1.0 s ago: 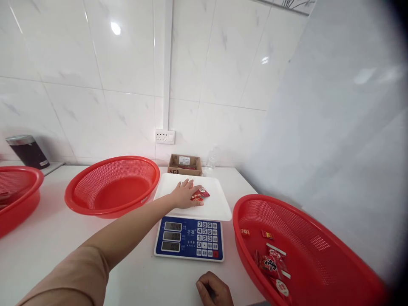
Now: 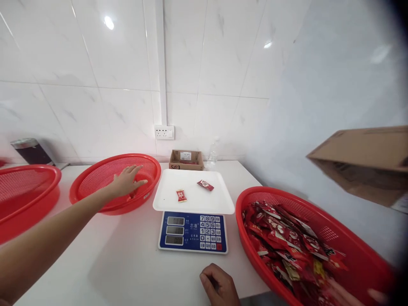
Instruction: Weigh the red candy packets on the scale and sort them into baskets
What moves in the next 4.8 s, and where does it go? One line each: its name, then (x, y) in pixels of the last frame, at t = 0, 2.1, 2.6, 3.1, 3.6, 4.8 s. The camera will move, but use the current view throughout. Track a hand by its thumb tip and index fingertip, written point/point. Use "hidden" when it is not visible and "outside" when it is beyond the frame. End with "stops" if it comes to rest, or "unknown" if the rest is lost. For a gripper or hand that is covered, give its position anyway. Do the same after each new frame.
flat red rectangular candy packet: hidden hidden hidden (300, 235) (267, 198) (208, 190)
dark red candy packet with white label: hidden hidden hidden (283, 212) (263, 180) (208, 173)
left hand: (147, 178)/(144, 166) (163, 211)/(161, 197) (160, 217)/(163, 210) (157, 215)/(160, 209) (154, 214)/(157, 209) (152, 211)/(156, 207)
right hand: (202, 273)/(202, 286) (269, 250)/(265, 225) (281, 232)/(268, 222) (294, 213)/(298, 223) (270, 182)/(271, 192) (207, 179)/(208, 179)

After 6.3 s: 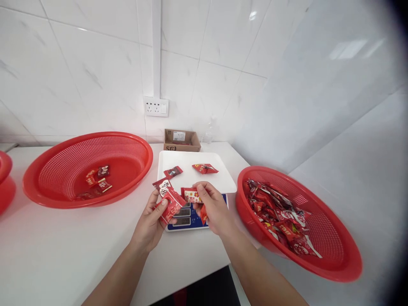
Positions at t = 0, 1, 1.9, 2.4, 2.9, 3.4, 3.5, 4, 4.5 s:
red plastic basket: (4, 178) (4, 178) (4, 178) (4, 178) (95, 164) (104, 172) stops
flat red rectangular candy packet: (172, 207) (204, 300) (208, 262) (214, 262) (223, 262) (223, 259) (223, 259) (221, 256) (221, 256)
dark red candy packet with white label: (163, 187) (217, 287) (212, 244) (213, 243) stops
small dark red and black candy packet: (173, 172) (173, 172) (173, 172) (173, 172) (173, 172) (184, 170) (186, 170) (196, 168) (158, 161)
red and cream candy packet: (191, 196) (198, 180) (198, 180) (198, 180) (198, 180) (198, 180) (198, 180) (184, 171) (165, 159)
red candy packet with yellow print: (205, 168) (205, 168) (205, 168) (205, 168) (205, 168) (205, 168) (205, 168) (210, 165) (170, 145)
left hand: (169, 200)/(165, 188) (207, 305)/(218, 289) (211, 259)/(213, 248) (184, 209)/(180, 194) (138, 169)/(136, 168) (187, 170)/(192, 165) (199, 173)/(198, 162) (210, 173)/(209, 167) (173, 144)/(170, 143)
right hand: (198, 183)/(195, 188) (283, 202)/(281, 198) (225, 253)/(219, 217) (217, 250)/(213, 235) (224, 255)/(213, 237) (225, 251)/(215, 234) (226, 252)/(215, 233) stops

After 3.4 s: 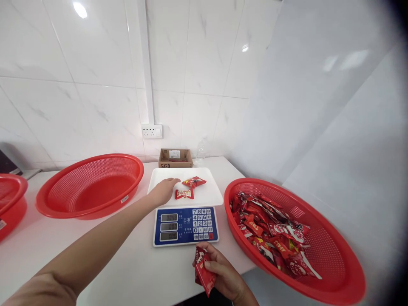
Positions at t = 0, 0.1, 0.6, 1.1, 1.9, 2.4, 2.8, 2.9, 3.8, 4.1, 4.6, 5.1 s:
flat red rectangular candy packet: (205, 275) (205, 275) (204, 272) (205, 272) (192, 249) (189, 244) (195, 189) (188, 193) (184, 188) stops
dark red candy packet with white label: (200, 256) (199, 256) (199, 255) (200, 257) (194, 241) (171, 234) (171, 190) (176, 184) (166, 192) stops
small dark red and black candy packet: (174, 185) (176, 185) (185, 183) (147, 178) (95, 205) stops
red and cream candy packet: (184, 194) (184, 194) (169, 185) (151, 176) hidden hidden hidden hidden hidden hidden hidden hidden
red candy packet with yellow print: (194, 182) (194, 182) (198, 180) (158, 164) (119, 188) stops
pair of small red candy packets: hidden hidden hidden hidden hidden hidden hidden hidden hidden (253, 213) (249, 212) (219, 189)
left hand: (174, 185)/(181, 181) (185, 187)/(186, 178) (197, 187)/(197, 181) (158, 163)/(158, 162) (193, 243)/(201, 236) (183, 234)/(178, 222) (176, 189)/(170, 172) (178, 187)/(174, 171) (160, 214)/(164, 210) (158, 213)/(161, 209) (158, 214)/(161, 210) (155, 212)/(158, 208)
right hand: (205, 265)/(199, 249) (205, 266)/(198, 248) (204, 265)/(198, 249) (205, 265)/(197, 249) (190, 246)/(188, 230) (191, 241)/(193, 226) (199, 199)/(202, 185) (194, 199)/(199, 181) (258, 229)/(246, 225) (252, 218)/(246, 213) (253, 217)/(245, 216) (219, 184)/(217, 182)

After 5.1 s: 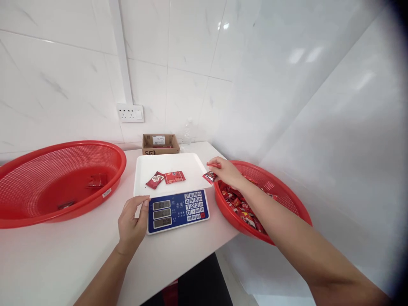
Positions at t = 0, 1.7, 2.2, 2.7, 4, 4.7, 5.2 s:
pair of small red candy packets: (212, 173) (166, 181) stops
bunch of red candy packets: hidden hidden hidden (235, 186) (177, 173) (176, 176) (179, 177)
left hand: (146, 203)/(149, 198) (140, 201)/(144, 196) (138, 200)/(141, 196) (139, 200)/(142, 196) (138, 199)/(141, 194) (139, 199)/(142, 194) (132, 197)/(136, 190)
right hand: (210, 168)/(207, 165) (195, 168)/(190, 162) (244, 186)/(238, 182) (237, 184)/(235, 185) (186, 173)/(182, 166) (185, 174)/(173, 173) (227, 191)/(220, 183)

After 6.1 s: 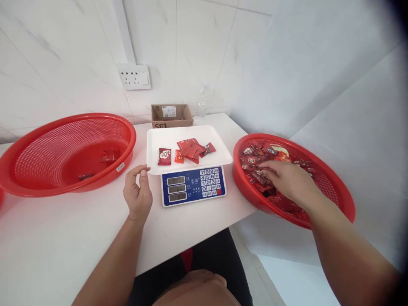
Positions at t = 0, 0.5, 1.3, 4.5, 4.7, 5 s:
right hand: (264, 169)/(257, 167) (250, 151)/(244, 154) (196, 152)/(189, 150) (256, 192)/(252, 179) stops

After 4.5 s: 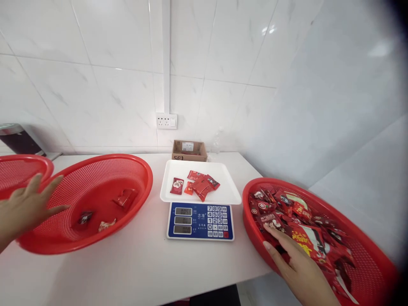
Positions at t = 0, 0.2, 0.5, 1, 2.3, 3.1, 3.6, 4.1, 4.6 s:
red plastic basket: hidden hidden hidden (23, 229) (30, 188) stops
flat red rectangular candy packet: (195, 176) (195, 176) (195, 176) (195, 176) (195, 176) (204, 179) (203, 176) (141, 151) (114, 173)
dark red candy packet with white label: (177, 186) (177, 186) (177, 186) (177, 186) (186, 180) (190, 179) (194, 176) (137, 155) hidden
pair of small red candy packets: (190, 188) (190, 188) (190, 188) (190, 188) (190, 188) (207, 185) (206, 176) (143, 148) (123, 180)
bunch of red candy packets: (203, 187) (203, 187) (203, 187) (203, 187) (203, 187) (215, 185) (207, 173) (144, 145) (122, 187)
right hand: (266, 242)/(262, 226) (265, 241)/(262, 227) (265, 242)/(262, 227) (266, 243)/(262, 228) (266, 243)/(262, 228) (266, 244)/(261, 229) (266, 244)/(262, 229) (265, 244)/(262, 229) (264, 230)/(256, 215)

